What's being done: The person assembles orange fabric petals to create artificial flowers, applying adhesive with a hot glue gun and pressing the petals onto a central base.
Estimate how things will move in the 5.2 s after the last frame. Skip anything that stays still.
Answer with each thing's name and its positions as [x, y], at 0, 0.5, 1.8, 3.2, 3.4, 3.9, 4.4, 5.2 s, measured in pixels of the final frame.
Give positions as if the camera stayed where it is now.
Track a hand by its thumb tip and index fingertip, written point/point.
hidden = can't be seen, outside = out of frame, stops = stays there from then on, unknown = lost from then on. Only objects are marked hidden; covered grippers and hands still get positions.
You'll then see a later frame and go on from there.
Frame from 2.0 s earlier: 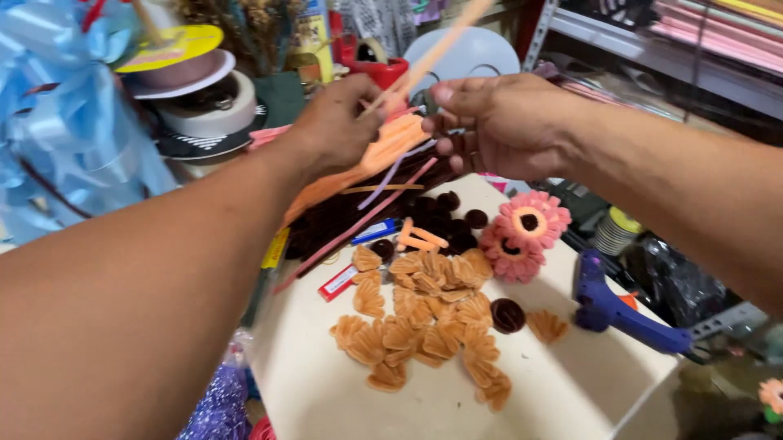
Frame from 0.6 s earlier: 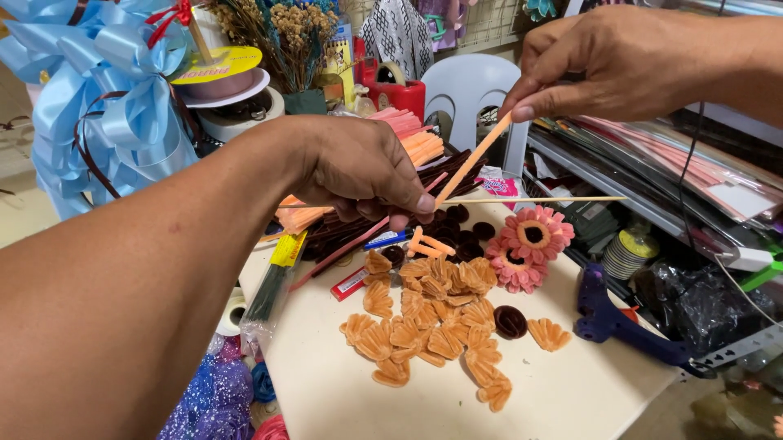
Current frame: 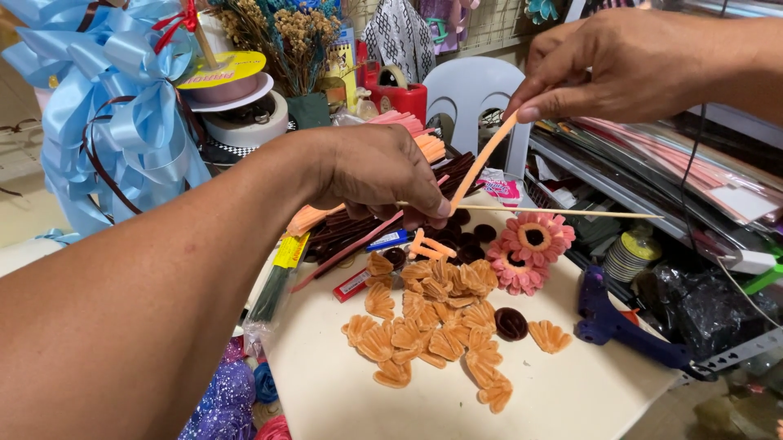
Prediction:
thin wooden skewer: [508, 209] [503, 211] [445, 164] [533, 149] [435, 188] [438, 200] [439, 204] [463, 156]
orange pipe cleaner: [507, 127] [544, 114] [463, 161] [585, 247] [453, 192] [552, 234] [516, 215] [567, 227]
left hand: [447, 212]/[439, 227] [462, 212]/[455, 227] [453, 173]/[447, 177] [465, 171]/[465, 177] [422, 190]/[435, 197] [411, 190]/[402, 209] [427, 196]/[403, 218] [435, 172]/[401, 176]
right hand: [527, 117]/[504, 116] [483, 178]/[469, 184] [472, 164]/[456, 168] [485, 176]/[481, 196] [463, 194]/[457, 239] [471, 208]/[468, 240] [480, 210]/[479, 246] [494, 179]/[468, 205]

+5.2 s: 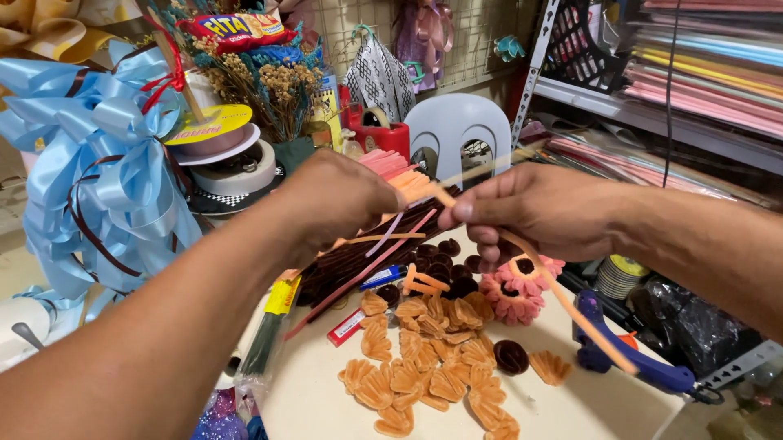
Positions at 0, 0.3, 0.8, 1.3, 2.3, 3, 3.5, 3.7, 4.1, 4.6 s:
thin wooden skewer: [428, 191] [438, 263] [436, 262] [422, 153] [416, 228] [446, 188] [471, 228] [419, 192] [419, 183] [421, 180]
orange pipe cleaner: [529, 249] [511, 256] [449, 265] [518, 180] [471, 234] [475, 182] [489, 229] [451, 190] [446, 176] [448, 175]
left hand: [405, 206]/[372, 212] [395, 259]/[383, 272] [396, 253]/[409, 256] [397, 167]/[390, 173] [385, 217]/[373, 236] [406, 206]/[399, 216] [412, 232]/[398, 244] [375, 199]/[369, 197] [389, 199]/[366, 207] [392, 194]/[387, 190]
right hand: [460, 209]/[439, 234] [476, 254]/[469, 279] [473, 280]/[499, 297] [479, 162]/[467, 185] [477, 239]/[492, 265] [506, 201]/[493, 217] [527, 231]/[513, 253] [495, 210]/[482, 234] [493, 197]/[481, 214] [503, 194]/[490, 212]

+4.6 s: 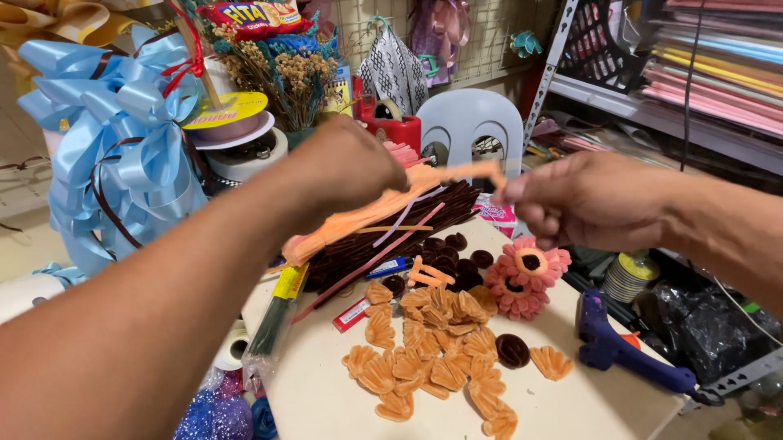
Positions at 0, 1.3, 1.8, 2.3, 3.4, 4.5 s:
thin wooden skewer: [438, 175] [467, 197] [413, 219] [417, 196] [420, 193] [422, 210]
orange pipe cleaner: [465, 171] [487, 196] [453, 217] [458, 202] [469, 199] [459, 205]
left hand: [408, 188]/[402, 184] [403, 206]/[397, 224] [375, 211]/[365, 217] [385, 192]/[361, 217] [401, 187]/[406, 196] [385, 215]/[395, 232]
right hand: [520, 193]/[506, 210] [579, 201]/[587, 224] [506, 210]/[506, 212] [511, 195]/[509, 211] [534, 204]/[531, 219] [539, 205]/[530, 190]

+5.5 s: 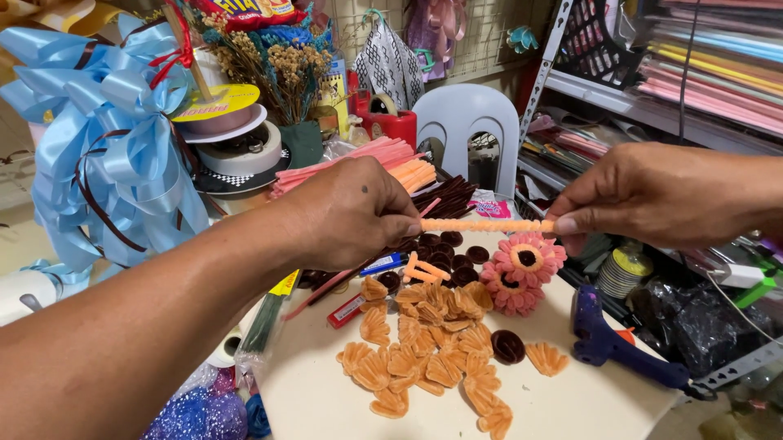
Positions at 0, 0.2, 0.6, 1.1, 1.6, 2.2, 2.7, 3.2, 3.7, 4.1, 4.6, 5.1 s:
thin wooden skewer: [434, 225] [437, 224] [454, 224] [457, 233] [370, 223] [375, 215] [387, 213] [429, 205] [329, 222] [348, 184] [366, 184] [359, 167]
orange pipe cleaner: [486, 225] [487, 223] [487, 215] [470, 232] [480, 222] [501, 227] [484, 208] hidden hidden hidden hidden hidden
left hand: [421, 227]/[417, 239] [425, 224]/[413, 247] [450, 225]/[446, 251] [460, 233]/[450, 260] [464, 226]/[438, 245] [455, 241]/[470, 238] [453, 224]/[451, 197] [426, 211]/[421, 218] [290, 225]/[280, 245] [331, 223]/[331, 230] [352, 213]/[346, 211] [337, 201]/[325, 199]
right hand: [561, 231]/[548, 254] [557, 226]/[545, 249] [535, 212]/[523, 227] [476, 233]/[483, 260] [483, 224]/[505, 256] [509, 228]/[529, 240] [505, 207]/[513, 233] [453, 205]/[463, 212] [471, 207]/[468, 216] [474, 215]/[469, 192] [498, 244]/[484, 243] [502, 244]/[487, 245]

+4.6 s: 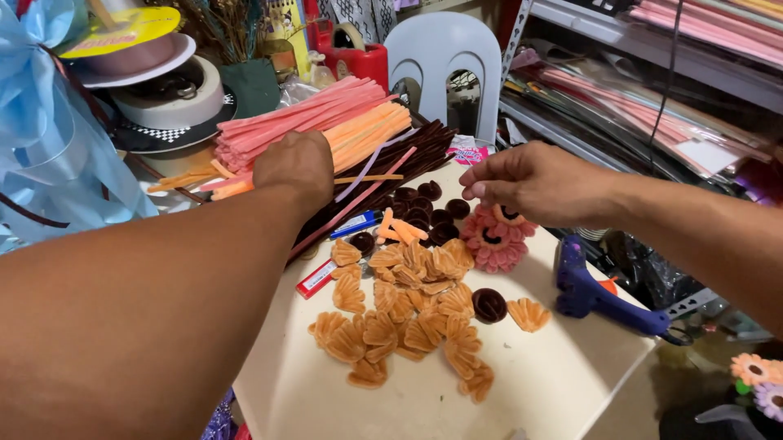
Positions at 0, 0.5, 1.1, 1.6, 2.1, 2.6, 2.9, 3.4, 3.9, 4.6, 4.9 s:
thin wooden skewer: [330, 132] [321, 113] [373, 87] [364, 107] [377, 139] [438, 161] [459, 161] [501, 82] [428, 181] [402, 167] [449, 70]
orange pipe cleaner: hidden [335, 143] [419, 98] [406, 129] [430, 122] [524, 30] [518, 27] [524, 146] [427, 170] [420, 153] [489, 167]
left hand: [316, 166]/[312, 165] [298, 153]/[286, 152] [348, 139]/[351, 136] [349, 146]/[345, 161] [375, 146]/[377, 146] [403, 158]/[394, 184] [413, 165]/[403, 177] [432, 123]/[435, 143] [420, 176]/[421, 181] [404, 170]/[408, 173] [390, 90]/[399, 102]
right hand: [476, 195]/[461, 194] [480, 195]/[465, 196] [411, 158]/[395, 125] [453, 125]/[461, 134] [456, 114]/[447, 119] [444, 127]/[429, 120] [438, 130]/[423, 124] [457, 112]/[442, 125] [425, 166]/[418, 179] [427, 135]/[412, 138] [413, 133]/[414, 165]

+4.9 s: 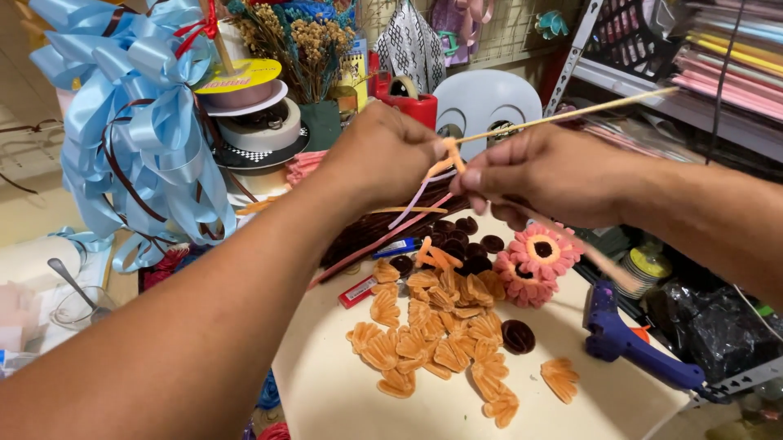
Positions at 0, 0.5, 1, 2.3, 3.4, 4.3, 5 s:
thin wooden skewer: [502, 131] [521, 122] [524, 145] [439, 217] [433, 140] [428, 188] [427, 128]
orange pipe cleaner: [532, 215] [535, 210] [524, 214] [468, 217] [508, 178] [468, 203] [469, 126]
left hand: [449, 143]/[454, 153] [452, 152]/[453, 172] [453, 174]/[462, 178] [430, 209]/[432, 217] [411, 138]/[416, 145] [379, 160]/[374, 174] [393, 132]/[404, 148]
right hand: [465, 180]/[463, 207] [484, 174]/[466, 191] [492, 176]/[478, 196] [483, 207]/[494, 234] [495, 170]/[480, 200] [497, 203]/[501, 226] [515, 155]/[498, 180]

